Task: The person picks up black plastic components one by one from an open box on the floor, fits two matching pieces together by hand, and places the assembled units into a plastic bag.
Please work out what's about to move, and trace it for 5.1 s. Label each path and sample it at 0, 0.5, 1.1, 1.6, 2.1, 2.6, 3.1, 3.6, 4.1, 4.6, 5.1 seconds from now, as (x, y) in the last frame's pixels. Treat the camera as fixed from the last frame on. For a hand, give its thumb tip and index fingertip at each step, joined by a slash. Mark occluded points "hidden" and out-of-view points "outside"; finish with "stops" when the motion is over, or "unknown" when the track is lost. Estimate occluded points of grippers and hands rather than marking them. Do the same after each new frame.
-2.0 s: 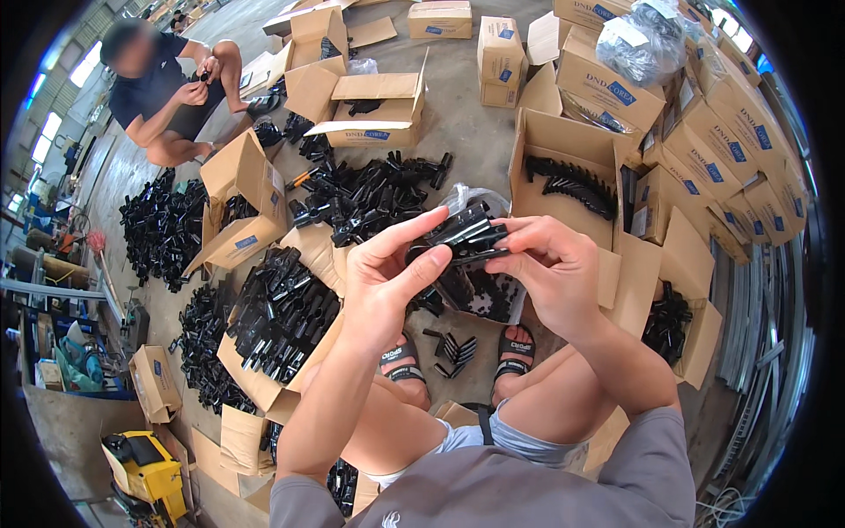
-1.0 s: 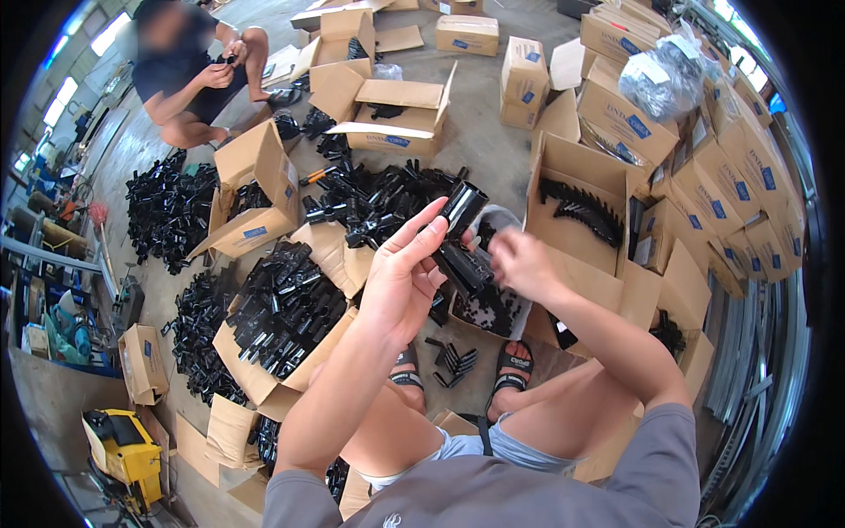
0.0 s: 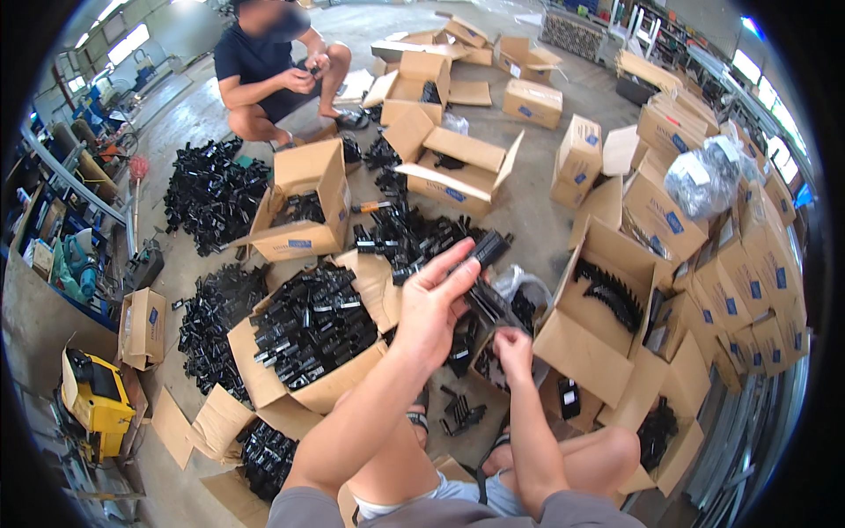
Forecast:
black metal pipe joint assembly: (485, 277) (481, 270) (480, 265) (497, 269) (500, 272) (504, 273) (506, 277) (512, 276) (517, 287) (601, 381) (653, 448)
small black nut: (502, 335) (512, 268) (493, 271) hidden hidden hidden hidden hidden hidden hidden hidden
left hand: (472, 266)/(470, 244) (477, 272)/(471, 241) (484, 278)/(471, 241) (494, 284)/(486, 246) (499, 287)/(491, 248) (502, 289)/(496, 252) (506, 292)/(500, 254) (512, 294)/(506, 257) (517, 305)/(514, 267) (532, 345)/(536, 297) (523, 337)/(529, 303)
right hand: (500, 335)/(500, 335) (518, 286)/(520, 271) (499, 279)/(499, 265) (508, 285)/(507, 269) (516, 283)/(510, 272) (512, 289)/(510, 276) (521, 289)/(514, 280) (523, 293)/(515, 283) (546, 301)/(527, 284) (632, 365)/(606, 367) (675, 449)/(678, 458)

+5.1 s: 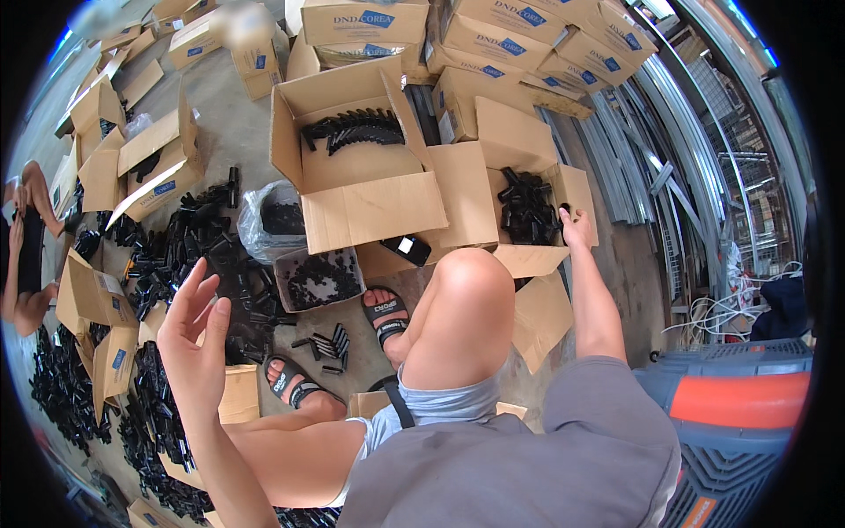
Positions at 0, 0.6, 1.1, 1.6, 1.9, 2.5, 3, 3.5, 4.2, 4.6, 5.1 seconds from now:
black pipe joint half: hidden hidden hidden hidden hidden (208, 318) (164, 298) (165, 303) (167, 286) (140, 307) (174, 287)
black pipe joint half: hidden hidden hidden hidden hidden (303, 143) (303, 143) (339, 138) (270, 173) (203, 313) (172, 290)
left hand: (223, 300)/(204, 261) (184, 292)/(193, 289) (146, 312)/(145, 307) (159, 308)/(151, 300) (196, 297)/(188, 287) (218, 328)/(195, 320) (202, 303)/(192, 290) (197, 301)/(181, 287) (200, 271)/(200, 262) (167, 275)/(172, 268) (197, 300)/(189, 274)
right hand: (567, 208)/(578, 213) (494, 146)/(493, 164) (280, 269)/(289, 263) (329, 346)/(330, 329) (314, 348)/(315, 333) (213, 299)/(223, 291) (204, 220)/(202, 223) (336, 149)/(339, 151) (290, 209)/(289, 222) (212, 306)/(216, 304) (206, 259)/(195, 246)

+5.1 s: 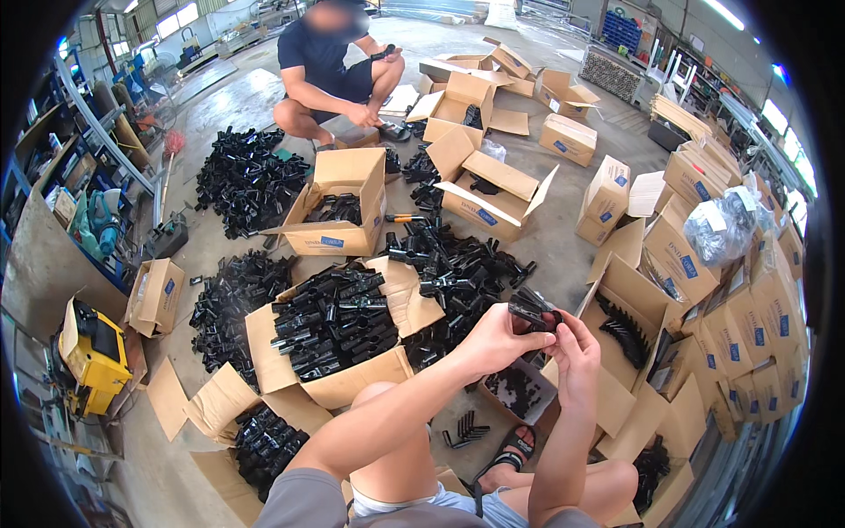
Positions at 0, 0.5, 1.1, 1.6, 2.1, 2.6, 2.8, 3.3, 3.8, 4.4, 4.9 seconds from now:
black pipe joint half: (531, 312) (533, 317) (534, 321) (532, 319) (527, 348) (549, 323) (539, 319) (533, 314) (528, 313) (530, 315) (535, 313)
black pipe joint half: (541, 317) (543, 323) (543, 327) (541, 326) (535, 355) (573, 331) (569, 331) (562, 332) stops
left hand: (552, 339)/(555, 322) (542, 350)/(545, 336) (543, 350)/(545, 338) (544, 350)/(547, 336) (515, 380)/(509, 364) (555, 329)/(551, 288) (556, 331)/(547, 288) (548, 326)/(544, 288) (545, 319)/(543, 289) (548, 323)/(550, 289) (549, 321)/(552, 287)
right hand: (563, 326)/(557, 310) (558, 336)/(562, 313) (559, 342)/(564, 315) (557, 344)/(561, 317) (523, 369)/(532, 350) (576, 331)/(569, 317) (572, 335)/(568, 320) (573, 336)/(572, 317) (565, 341)/(568, 320) stops

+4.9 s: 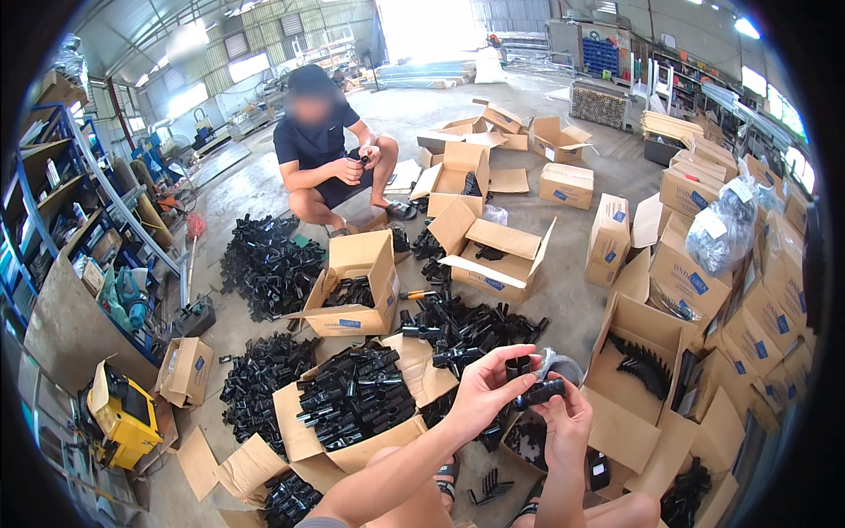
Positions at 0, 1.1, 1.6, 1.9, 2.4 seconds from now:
black pipe joint half: (520, 372) (524, 375) (523, 374) (519, 378) (503, 375)
left hand: (530, 379)/(531, 347) (531, 389)/(531, 350) (531, 396)/(534, 360) (527, 393)/(529, 358) (512, 386)/(513, 359)

